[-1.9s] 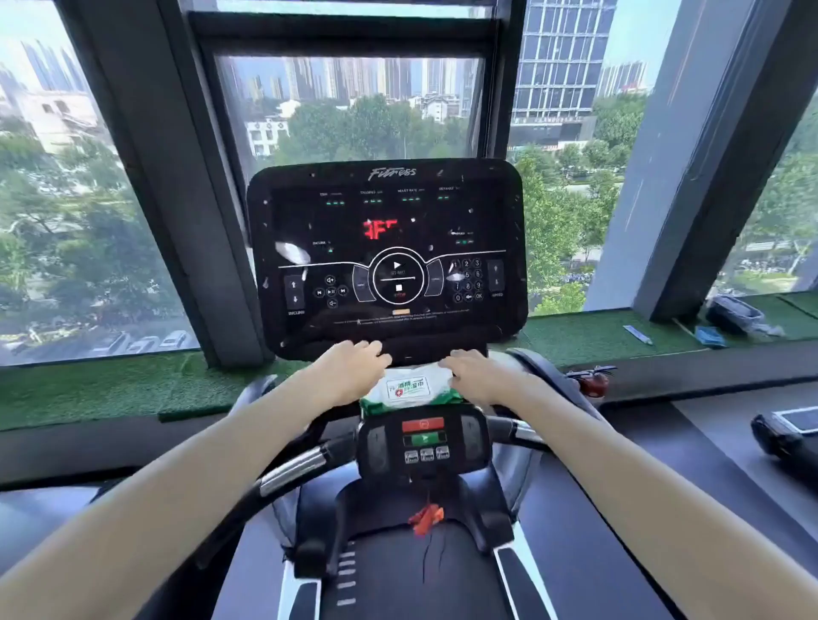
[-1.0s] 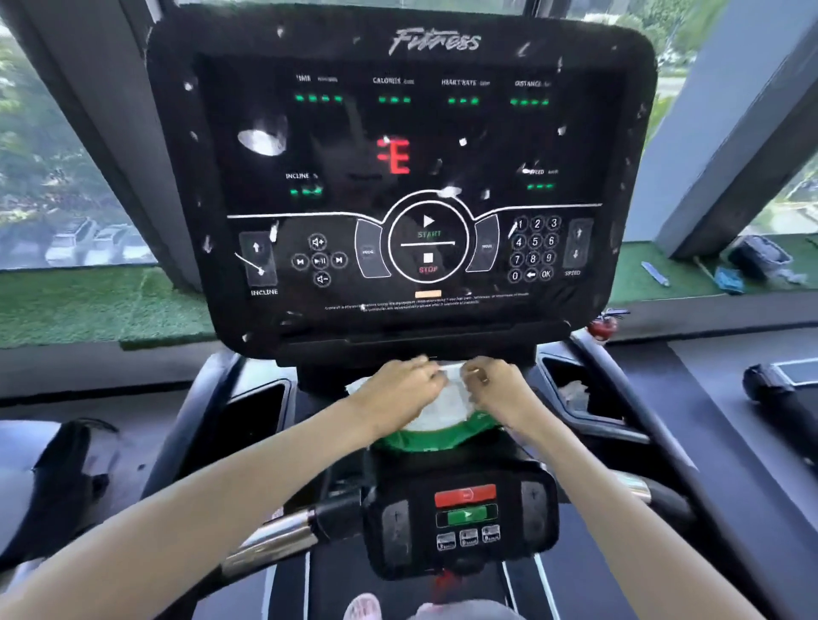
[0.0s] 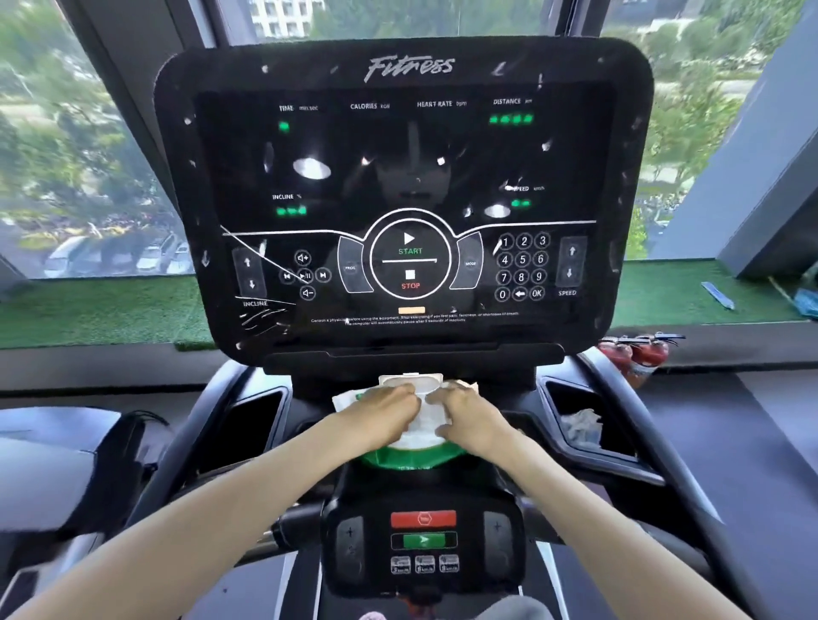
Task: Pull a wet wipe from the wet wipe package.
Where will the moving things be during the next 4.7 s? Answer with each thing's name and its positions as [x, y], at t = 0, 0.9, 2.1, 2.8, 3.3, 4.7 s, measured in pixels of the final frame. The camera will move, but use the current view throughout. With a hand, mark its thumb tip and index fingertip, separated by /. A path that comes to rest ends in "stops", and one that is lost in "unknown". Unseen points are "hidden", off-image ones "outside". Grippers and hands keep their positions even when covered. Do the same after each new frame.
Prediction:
white wet wipe: hidden hidden [416, 412] [432, 391] [478, 410] [420, 378]
left hand: [391, 416]/[395, 421] [408, 419]/[417, 419] [413, 425]/[415, 405] [411, 380]/[410, 391] [391, 419]/[409, 407] [412, 366]/[405, 379]
right hand: [439, 424]/[426, 391] [436, 424]/[429, 397] [420, 422]/[430, 401] [413, 403]/[421, 401] [470, 412]/[460, 393] [443, 353]/[411, 379]

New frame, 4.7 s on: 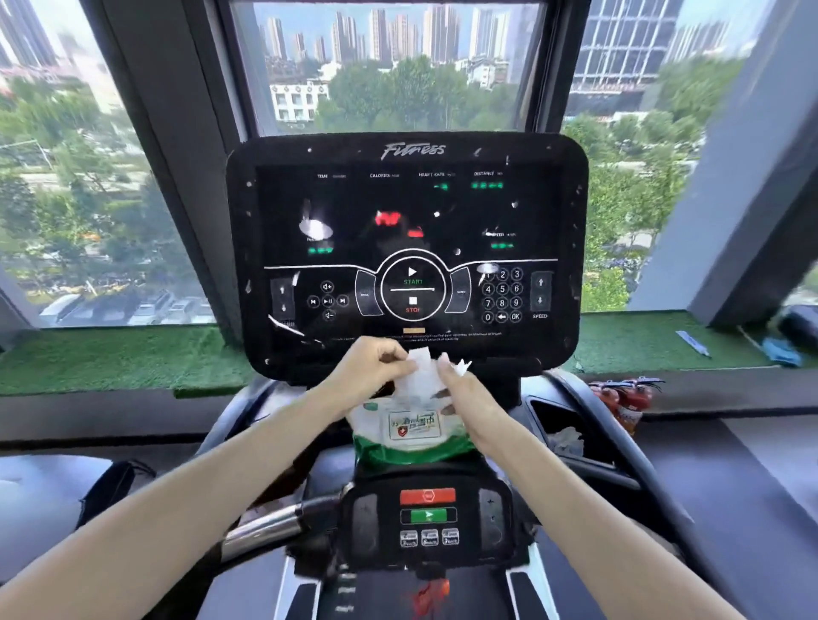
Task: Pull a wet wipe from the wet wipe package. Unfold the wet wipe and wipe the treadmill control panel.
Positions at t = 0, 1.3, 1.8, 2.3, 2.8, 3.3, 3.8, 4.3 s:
white wet wipe: [423, 376] [593, 363] [578, 343] [558, 333] [566, 331] [547, 360] [573, 377] [557, 365]
left hand: [417, 365]/[411, 375] [556, 304]/[574, 307] [532, 296]/[539, 298] [553, 263]/[560, 283] [535, 253]/[533, 274] [601, 275]/[604, 293] [567, 332]/[558, 320] [511, 314]/[516, 309]
right hand: [441, 356]/[416, 378] [656, 358]/[646, 363] [606, 376]/[603, 359] [578, 372]/[588, 356] [629, 378]/[648, 350] [589, 324]/[578, 307] [589, 319]/[577, 325] [594, 318]/[575, 326]

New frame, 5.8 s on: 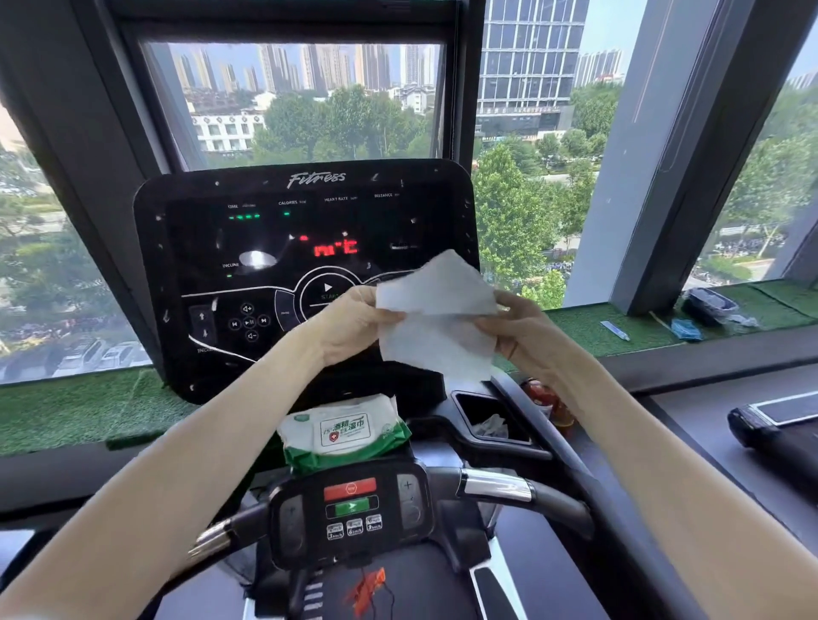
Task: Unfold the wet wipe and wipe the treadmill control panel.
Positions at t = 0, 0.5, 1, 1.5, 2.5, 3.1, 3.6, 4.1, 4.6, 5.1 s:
white wet wipe: [438, 317] [437, 347] [438, 312] [428, 332] [474, 331] [269, 338] [198, 391] [176, 376] [173, 356] [188, 348]
left hand: [407, 323]/[421, 308] [376, 336]/[402, 335] [430, 290]/[432, 291] [405, 321]/[409, 315] [485, 338]/[481, 318] [267, 336]/[268, 329] [186, 401]/[198, 393] [165, 396]/[180, 382] [169, 372]/[183, 357] [165, 367]/[190, 350]
right hand: [475, 326]/[468, 305] [478, 326]/[480, 321] [497, 293]/[450, 304] [449, 327]/[442, 318] [485, 303]/[474, 315] [318, 325]/[303, 315] [229, 411]/[222, 398] [219, 402]/[219, 392] [225, 404]/[223, 389] [229, 403]/[223, 392]

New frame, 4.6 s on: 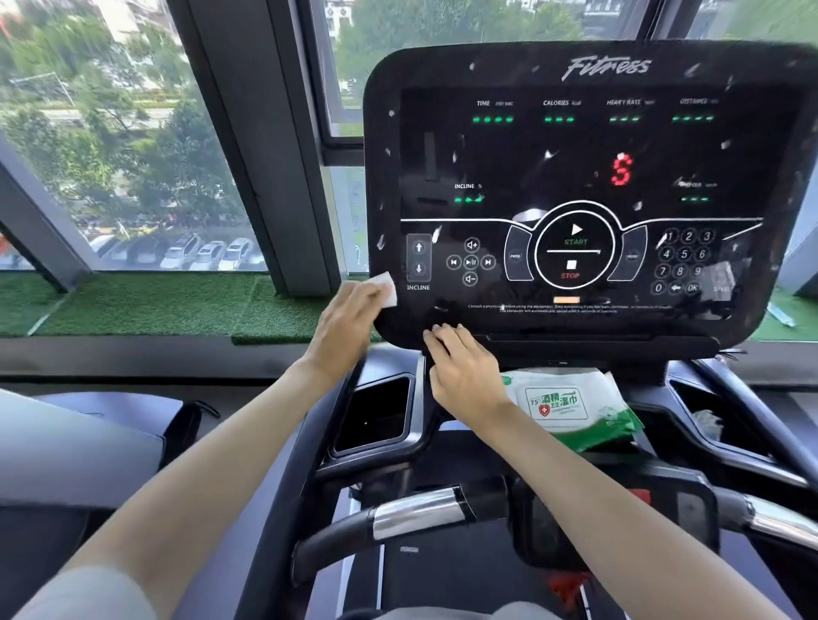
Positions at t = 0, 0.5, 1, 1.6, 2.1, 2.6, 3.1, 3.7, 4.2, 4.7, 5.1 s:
white wet wipe: [382, 290] [399, 284] [398, 253] [383, 208] [390, 168] [385, 139] [395, 123] [388, 90] [405, 65] [390, 54] [438, 40]
left hand: [380, 308]/[390, 293] [375, 302]/[400, 286] [363, 266]/[396, 243] [359, 217]/[384, 210] [371, 185]/[389, 175] [361, 168]/[388, 140] [354, 146]/[389, 119] [361, 133]/[390, 88] [396, 98]/[408, 68] [389, 82]/[392, 46] [437, 66]/[444, 27]
right hand: [443, 356]/[431, 336] [443, 355]/[432, 340] [443, 293]/[433, 264] [456, 254]/[442, 202] [457, 252]/[444, 203] [458, 251]/[443, 202] [456, 236]/[447, 209] [460, 237]/[443, 206] [541, 197]/[523, 129] [538, 200]/[520, 142] [530, 213]/[519, 145]

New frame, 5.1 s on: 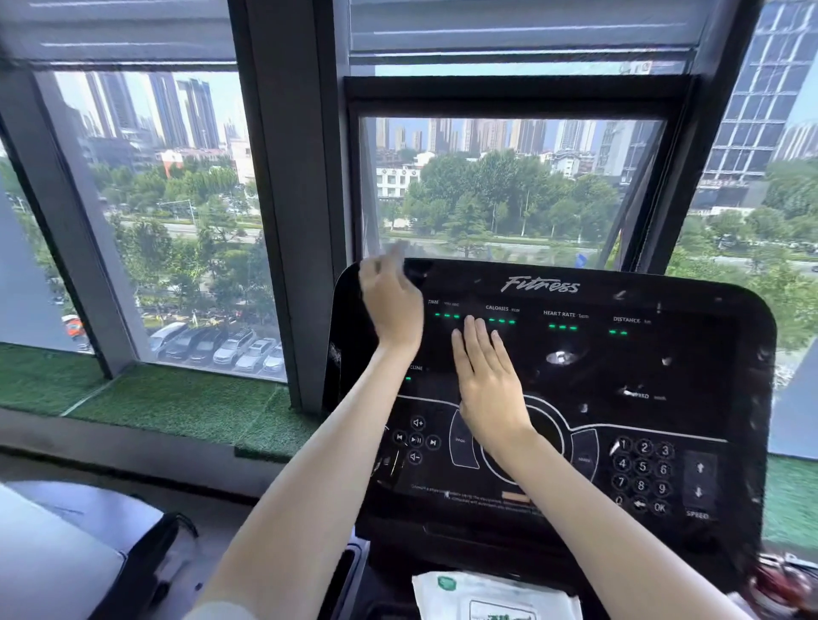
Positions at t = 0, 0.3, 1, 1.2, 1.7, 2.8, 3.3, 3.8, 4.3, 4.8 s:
white wet wipe: [395, 256] [403, 253] [476, 271] [430, 252] [466, 261] [498, 261] [526, 259] [591, 277] [560, 257] [588, 259]
left hand: [392, 274]/[401, 247] [402, 267]/[414, 245] [462, 287]/[486, 264] [428, 272]/[443, 243] [456, 273]/[473, 250] [492, 284]/[512, 253] [508, 276]/[531, 249] [573, 291]/[599, 273] [557, 275]/[574, 253] [584, 277]/[597, 254]
right hand: [478, 398]/[467, 337] [478, 389]/[468, 336] [552, 369]/[532, 314] [545, 387]/[530, 324] [549, 384]/[530, 323] [592, 373]/[572, 313] [616, 402]/[604, 333] [617, 405]/[603, 336] [618, 405]/[600, 338] [697, 408]/[692, 335]

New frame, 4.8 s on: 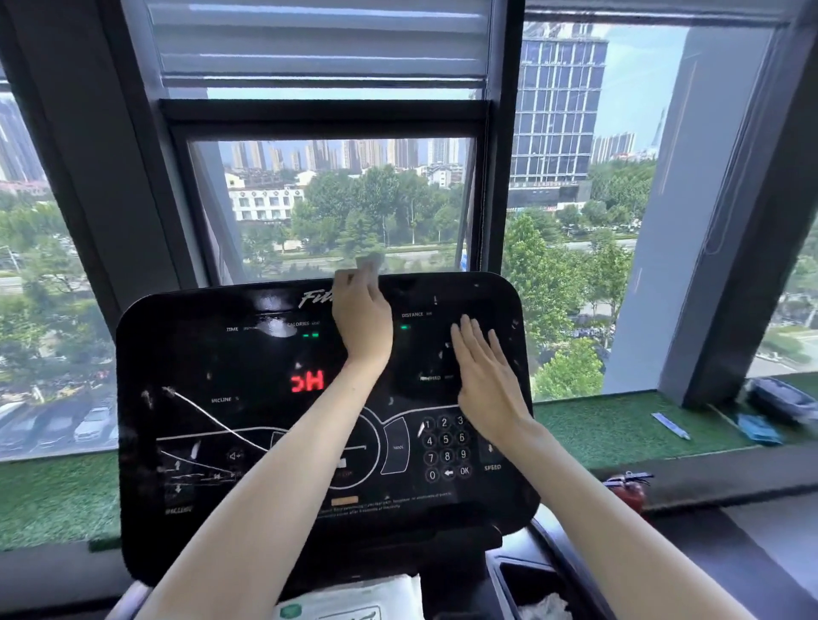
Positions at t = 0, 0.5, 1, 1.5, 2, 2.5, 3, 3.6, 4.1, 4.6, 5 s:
white wet wipe: [369, 266] [420, 277] [465, 284] [399, 266] [476, 269] [459, 256] [499, 266] [526, 289] [538, 333] [501, 285] [476, 277]
left hand: [368, 283]/[378, 261] [404, 290]/[424, 272] [449, 291]/[472, 274] [399, 285]/[405, 259] [469, 280]/[480, 263] [458, 264]/[465, 251] [494, 271]/[500, 263] [509, 292]/[526, 288] [522, 334]/[542, 332] [479, 309]/[507, 282] [460, 303]/[479, 268]
right hand: [474, 378]/[458, 318] [478, 382]/[460, 322] [479, 382]/[459, 321] [515, 367]/[490, 312] [506, 376]/[488, 322] [509, 378]/[486, 325] [519, 370]/[497, 320] [540, 402]/[518, 357] [536, 395]/[517, 350] [534, 395]/[515, 352] [494, 392]/[485, 338]

